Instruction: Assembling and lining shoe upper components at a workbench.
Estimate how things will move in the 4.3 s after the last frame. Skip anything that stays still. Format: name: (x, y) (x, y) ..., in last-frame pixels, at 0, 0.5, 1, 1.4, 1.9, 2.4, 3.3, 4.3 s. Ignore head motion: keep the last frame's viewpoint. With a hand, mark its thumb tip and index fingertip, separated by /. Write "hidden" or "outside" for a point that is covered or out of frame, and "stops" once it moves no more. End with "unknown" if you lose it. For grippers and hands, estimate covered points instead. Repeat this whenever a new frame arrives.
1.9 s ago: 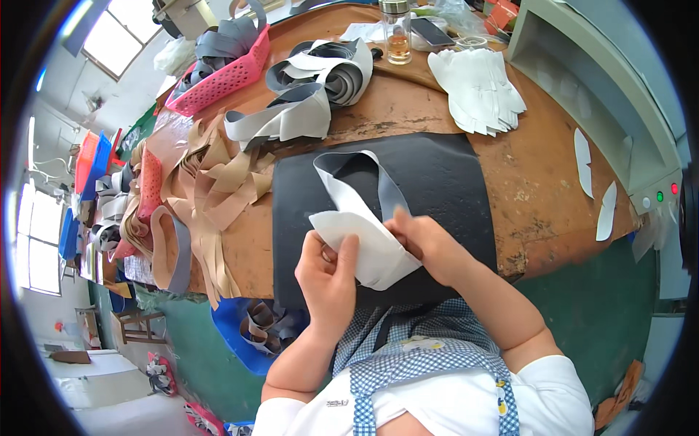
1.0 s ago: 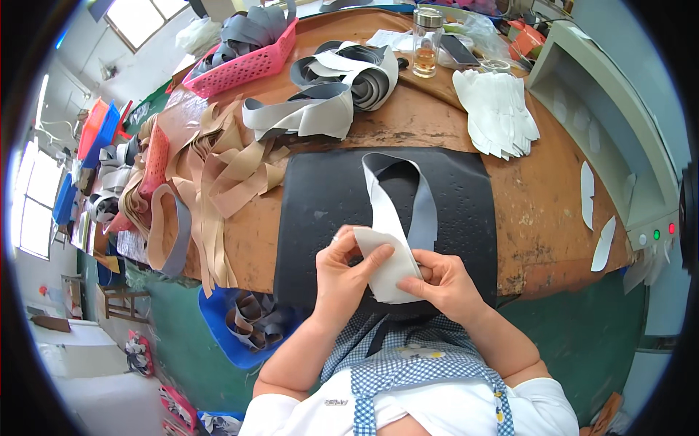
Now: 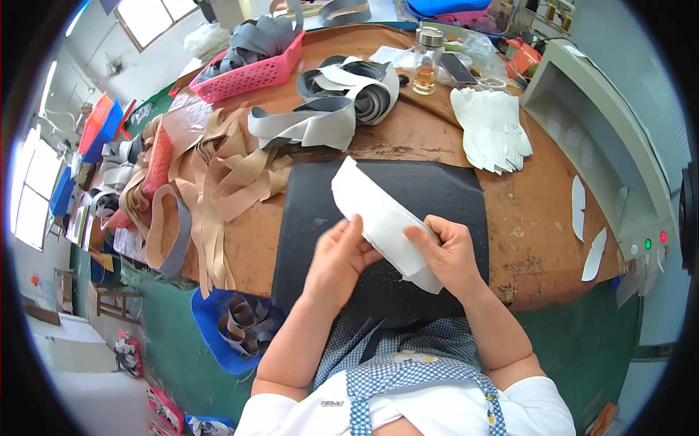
grey and white shoe upper loop: (382, 221) (377, 214) (383, 223) (354, 222) (356, 243) (381, 186) (400, 210) (400, 210)
tan lining strip: (245, 191) (245, 191) (245, 191) (245, 191) (245, 191) (245, 191) (230, 168) (348, 312)
left hand: (361, 216)/(380, 218) (396, 251)/(388, 229) (362, 232)/(370, 227) (360, 231)/(355, 227) (299, 311)/(344, 302) (303, 211)/(311, 163) (214, 163)/(221, 153) (342, 286)/(349, 279)
right hand: (407, 230)/(421, 251) (408, 197)/(406, 225) (403, 219)/(400, 234) (380, 232)/(386, 233) (440, 220)/(421, 198) (467, 184)/(459, 164) (371, 264)/(354, 242) (351, 299)/(343, 275)

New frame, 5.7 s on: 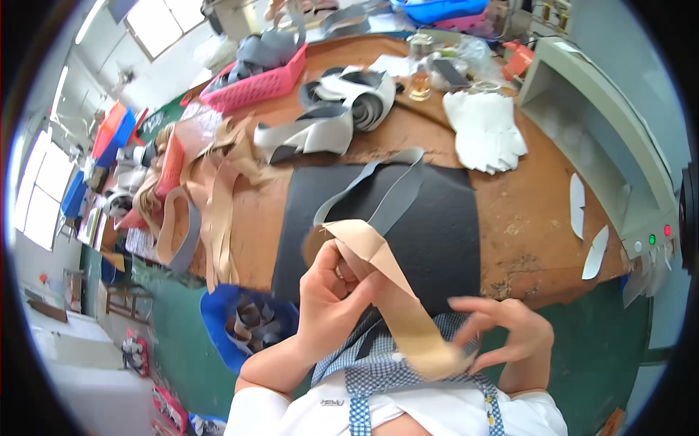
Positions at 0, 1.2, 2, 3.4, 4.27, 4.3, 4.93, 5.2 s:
grey and white shoe upper loop: (391, 202) (391, 202) (391, 202) (391, 202) (391, 202) (391, 202) (380, 214) (387, 206)
tan lining strip: (382, 272) (445, 250) (453, 254) (460, 257) (437, 273) (436, 273) (462, 286) (406, 255)
left hand: (378, 276)/(368, 247) (427, 246)/(425, 267) (442, 217)/(448, 236) (416, 277)/(405, 262) (409, 268)/(409, 278) (409, 266)/(408, 278) (338, 250)/(337, 232) (364, 231)/(360, 219)
right hand: (474, 375)/(455, 303) (470, 230)/(459, 229) (476, 228)/(461, 248) (451, 279)/(445, 272) (431, 292)/(428, 280) (431, 291)/(428, 280) (464, 309)/(450, 293) (409, 259)/(402, 256)

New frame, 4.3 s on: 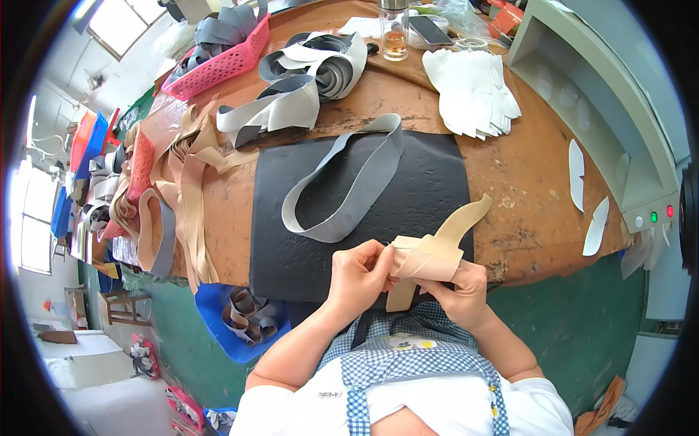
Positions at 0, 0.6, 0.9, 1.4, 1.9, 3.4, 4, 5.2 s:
grey and white shoe upper loop: (359, 196) (359, 193) (366, 183) (399, 231) (396, 233) (392, 230) (392, 223) (375, 254)
tan lining strip: (426, 257) (454, 280) (391, 238) (355, 206) (378, 203) (370, 216) (371, 210) (366, 221)
left hand: (395, 251)/(395, 263) (314, 238)/(310, 219) (341, 215)/(335, 201) (362, 266)/(361, 245) (363, 252)/(354, 229) (360, 266)/(359, 253) (358, 271)/(358, 259) (353, 270)/(352, 263)
right hand: (421, 278)/(417, 267) (457, 308)/(440, 290) (395, 242)/(387, 239) (386, 252)/(349, 231) (395, 250)/(383, 230) (395, 230)/(383, 207) (379, 234)/(380, 209) (379, 231)/(376, 216)

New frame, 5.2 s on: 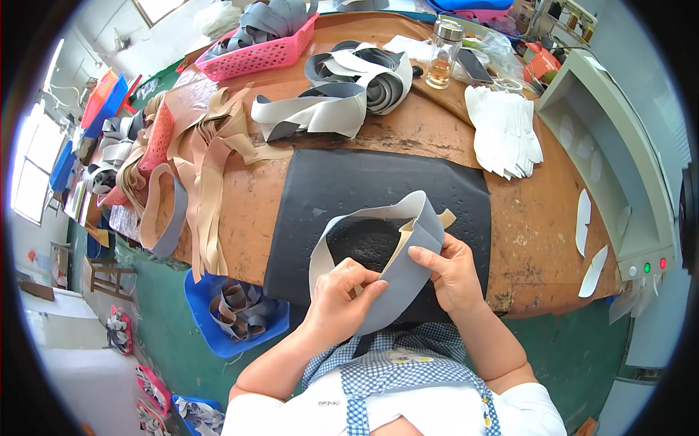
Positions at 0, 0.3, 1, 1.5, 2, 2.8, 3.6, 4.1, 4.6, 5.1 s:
grey and white shoe upper loop: (402, 272) (398, 275) (394, 279) (394, 271) (386, 192) (366, 215) (341, 228) (339, 234) (329, 234) (330, 233)
tan lining strip: (402, 240) (397, 238) (393, 241) (389, 226) (332, 234) (413, 199) (393, 209) (387, 211) stops
left hand: (381, 285)/(380, 278) (386, 282)/(385, 274) (387, 276)/(385, 271) (388, 283)/(382, 279) (330, 265)/(330, 255) (359, 260)/(362, 253) (348, 264)/(347, 242) (326, 262)/(352, 258) (355, 273)/(353, 258) (357, 274)/(353, 261)
right hand: (415, 251)/(412, 236) (401, 265)/(401, 252) (410, 257)/(411, 253) (387, 240)/(405, 213) (436, 101)/(429, 100) (400, 267)/(408, 252) (386, 277)/(397, 263) (386, 283)/(392, 259) (381, 290)/(385, 283) (386, 281)/(390, 280)

